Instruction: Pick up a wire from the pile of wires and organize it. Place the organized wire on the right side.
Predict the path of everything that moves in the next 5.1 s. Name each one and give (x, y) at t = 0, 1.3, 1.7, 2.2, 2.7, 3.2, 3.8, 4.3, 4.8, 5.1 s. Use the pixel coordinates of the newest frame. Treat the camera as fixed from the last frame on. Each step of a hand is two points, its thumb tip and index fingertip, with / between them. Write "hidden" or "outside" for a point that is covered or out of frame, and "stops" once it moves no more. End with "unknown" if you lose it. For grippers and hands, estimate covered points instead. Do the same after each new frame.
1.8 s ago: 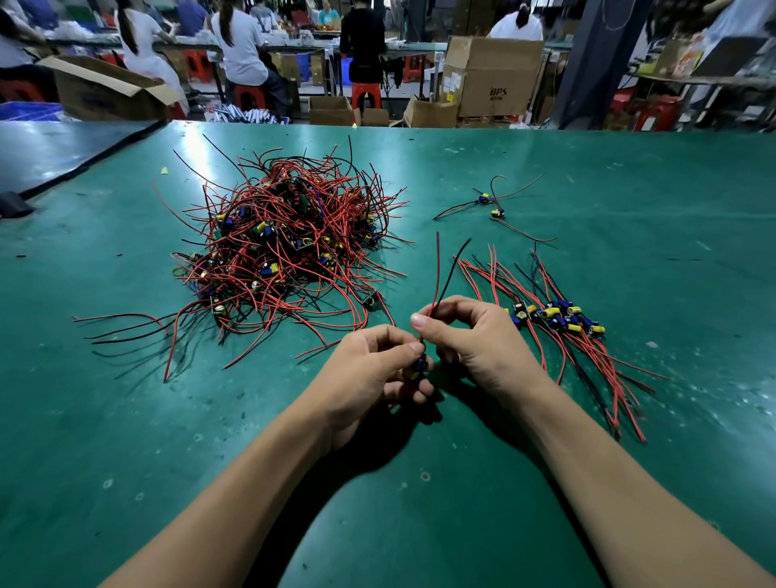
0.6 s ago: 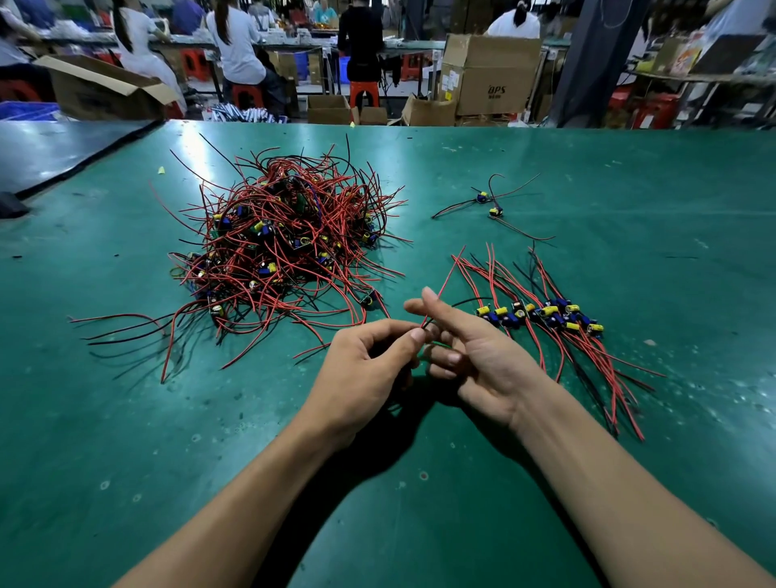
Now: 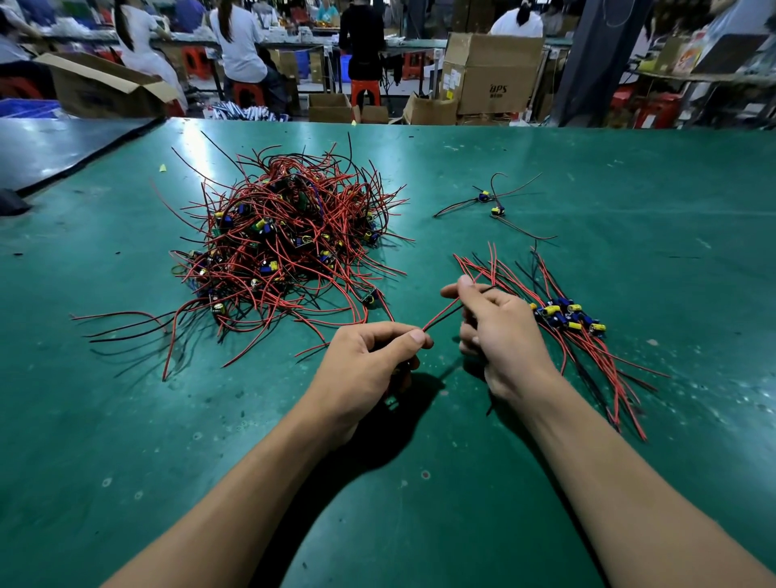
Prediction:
red and black wire with blue-yellow module: (400, 361) (396, 366) (392, 365) (401, 337) (438, 331) (473, 324) hidden hidden hidden hidden
red and black wire with blue-yellow module: (371, 298) (371, 298) (371, 298) (371, 298) (371, 298) (379, 311) (410, 307) (438, 325) (430, 345) (430, 344)
left hand: (424, 335)/(434, 348) (420, 338)/(430, 353) (417, 335)/(429, 348) (363, 288)/(400, 304) (398, 314)/(407, 305) (387, 333)/(377, 323) (394, 319)/(396, 304) (416, 351)/(419, 331) (427, 336)/(427, 328) (430, 351)/(434, 344)
right hand: (461, 277)/(445, 297) (477, 270)/(431, 295) (474, 270)/(441, 273) (412, 303)/(416, 309) (430, 312)/(434, 304) (434, 319)/(432, 314) (411, 329)/(419, 295) (434, 292)/(429, 315) (414, 302)/(412, 324) (443, 283)/(429, 301)

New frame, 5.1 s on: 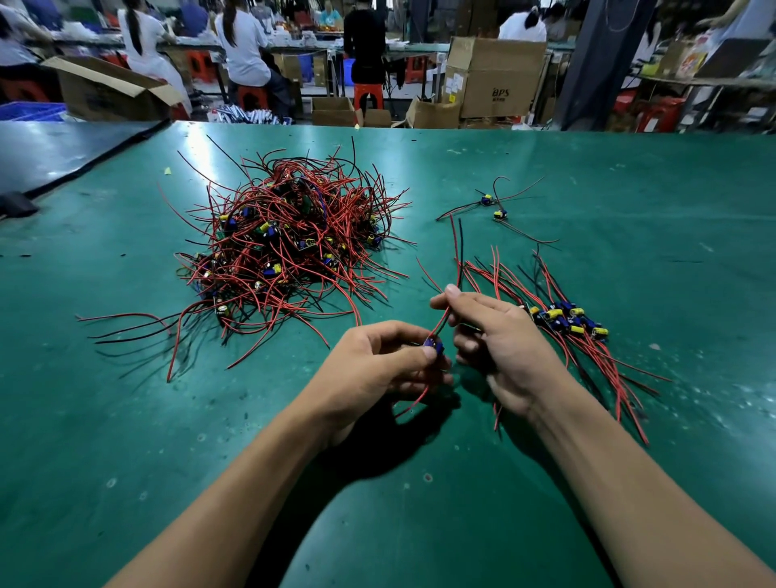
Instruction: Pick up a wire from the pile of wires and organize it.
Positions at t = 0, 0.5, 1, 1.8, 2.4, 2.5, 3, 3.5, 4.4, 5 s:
red and black wire with blue-yellow module: (433, 348) (402, 380) (400, 365) (406, 384) (406, 384) (404, 383) (399, 364) (379, 327) (411, 339) (425, 371)
left hand: (433, 355)/(437, 347) (428, 350)/(441, 361) (422, 340)/(435, 354) (423, 351)/(428, 352) (427, 358)/(432, 360) (425, 357)/(430, 359) (408, 332)/(416, 329) (380, 301)/(378, 286) (410, 315)/(428, 333) (432, 355)/(438, 341)
right hand: (446, 287)/(432, 305) (408, 330)/(395, 333) (429, 290)/(429, 312) (413, 310)/(407, 334) (478, 280)/(457, 295) (475, 279)/(454, 295) (456, 288)/(424, 312) (366, 362)/(393, 360) (410, 312)/(421, 332) (411, 322)/(410, 327)

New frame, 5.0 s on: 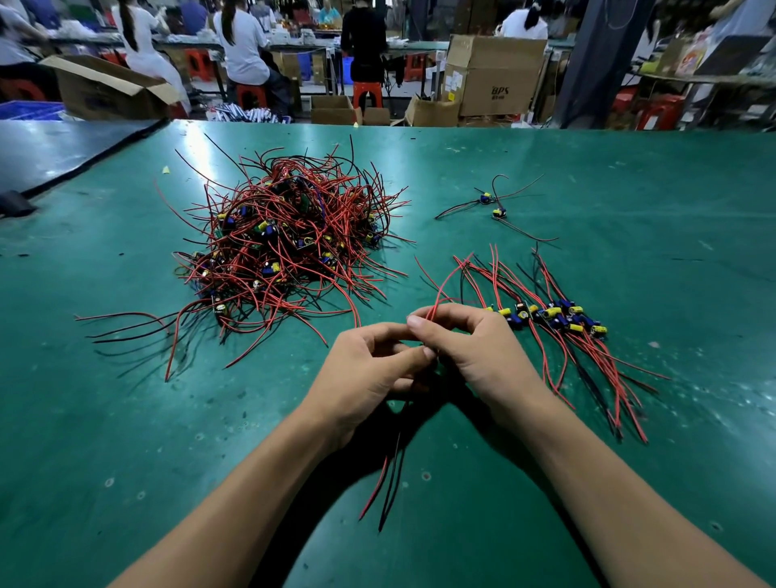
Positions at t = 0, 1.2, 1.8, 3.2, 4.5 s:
red and black wire with blue-yellow module: (423, 370) (418, 376) (409, 378) (416, 375) (397, 345)
left hand: (431, 354)/(436, 340) (429, 352)/(428, 358) (421, 343)/(419, 358) (425, 351)/(420, 363) (351, 288)/(395, 306)
right hand: (409, 320)/(409, 325) (430, 303)/(430, 314) (405, 322)/(404, 337) (420, 311)/(417, 337) (420, 300)/(431, 311)

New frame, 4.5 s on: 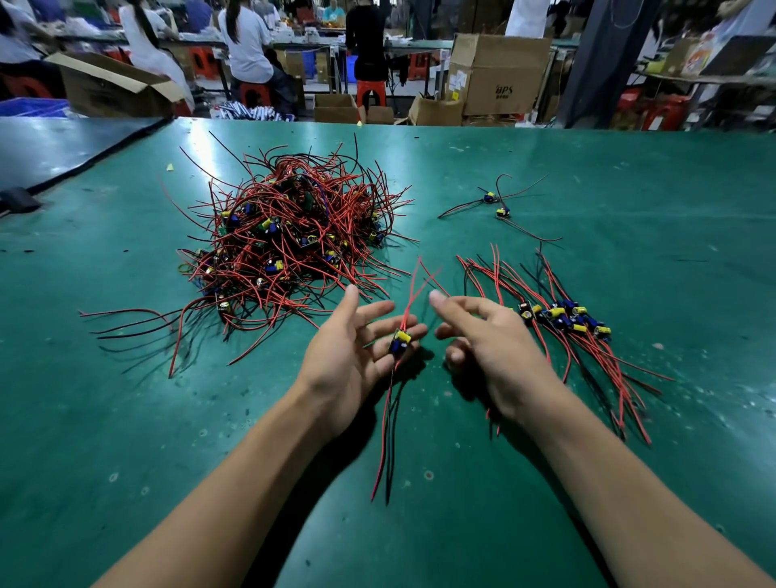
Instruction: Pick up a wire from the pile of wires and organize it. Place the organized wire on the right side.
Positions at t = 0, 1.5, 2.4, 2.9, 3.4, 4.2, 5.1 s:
red and black wire with blue-yellow module: (400, 343) (478, 329) (484, 325) (508, 308) (511, 324) stops
red and black wire with blue-yellow module: hidden hidden hidden hidden (334, 274) (338, 292) (415, 354)
left hand: (355, 286)/(398, 304) (366, 290)/(424, 327) (367, 288)/(422, 326) (368, 290)/(422, 324) (325, 291)/(332, 300) (346, 288)/(357, 300) (426, 349)/(441, 348)
right hand: (424, 298)/(434, 309) (471, 331)/(460, 308) (479, 329)/(472, 306) (524, 300)/(516, 277) (324, 271)/(334, 262) (373, 359)/(390, 376) (415, 332)/(409, 323)

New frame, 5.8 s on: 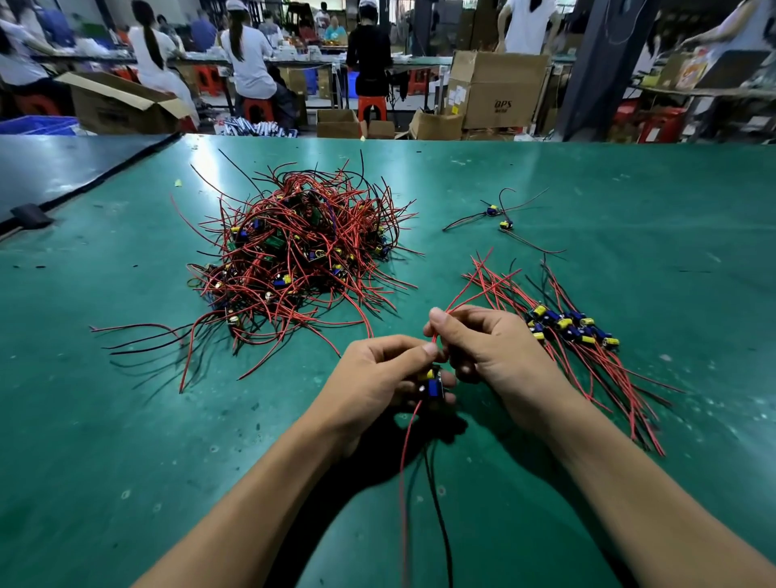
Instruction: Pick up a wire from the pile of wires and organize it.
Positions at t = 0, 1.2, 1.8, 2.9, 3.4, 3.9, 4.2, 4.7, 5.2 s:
red and black wire with blue-yellow module: (432, 384) (428, 408) (415, 397) (400, 325) (414, 331) (440, 373) (430, 385) (416, 380) (430, 388)
left hand: (437, 350)/(447, 363) (444, 354)/(452, 370) (442, 360)/(440, 374) (372, 304)/(376, 312) (411, 320)/(430, 344) (438, 364)/(443, 360) (444, 361)/(448, 365) (431, 352)/(431, 362) (443, 361)/(437, 378)
right hand: (432, 315)/(427, 337) (447, 298)/(434, 337) (468, 292)/(451, 331) (401, 337)/(418, 368) (430, 322)/(445, 349) (428, 328)/(424, 338) (429, 335)/(436, 348) (416, 325)/(411, 354) (434, 306)/(415, 339)

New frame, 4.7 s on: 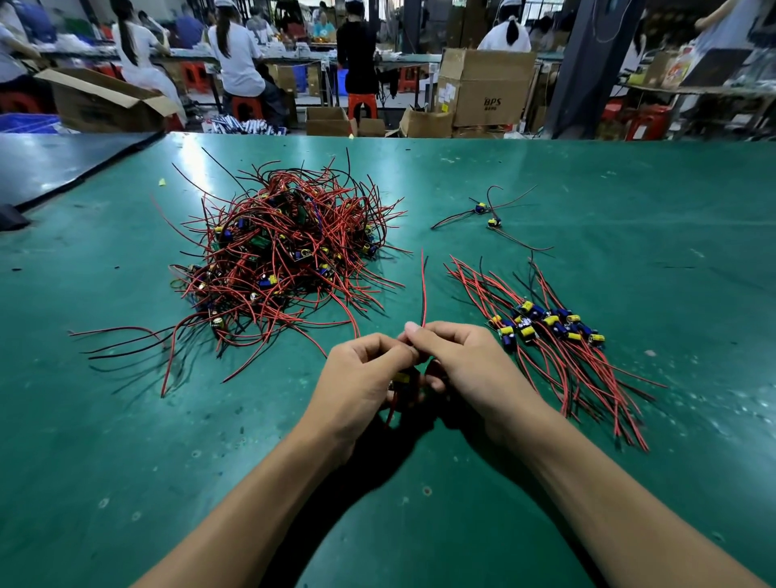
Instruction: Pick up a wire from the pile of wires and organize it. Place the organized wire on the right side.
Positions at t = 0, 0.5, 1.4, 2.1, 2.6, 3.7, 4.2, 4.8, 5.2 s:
red and black wire with blue-yellow module: (404, 381) (417, 388) (407, 392) (398, 394) (415, 357) (500, 340) stops
red and black wire with blue-yellow module: hidden hidden hidden hidden hidden hidden hidden (315, 258) (389, 290)
left hand: (418, 352)/(417, 363) (429, 360)/(424, 378) (426, 366)/(429, 376) (424, 371)/(424, 386) (381, 308)/(418, 340) (380, 322)/(398, 335) (347, 310)/(357, 322) (316, 295)/(345, 291) (365, 316)/(383, 321)
right hand: (402, 325)/(397, 355) (420, 305)/(401, 339) (411, 318)/(405, 342) (485, 276)/(448, 313) (417, 310)/(425, 326) (410, 335)/(407, 333) (348, 282)/(344, 277) (309, 260)/(315, 256) (387, 283)/(386, 283)

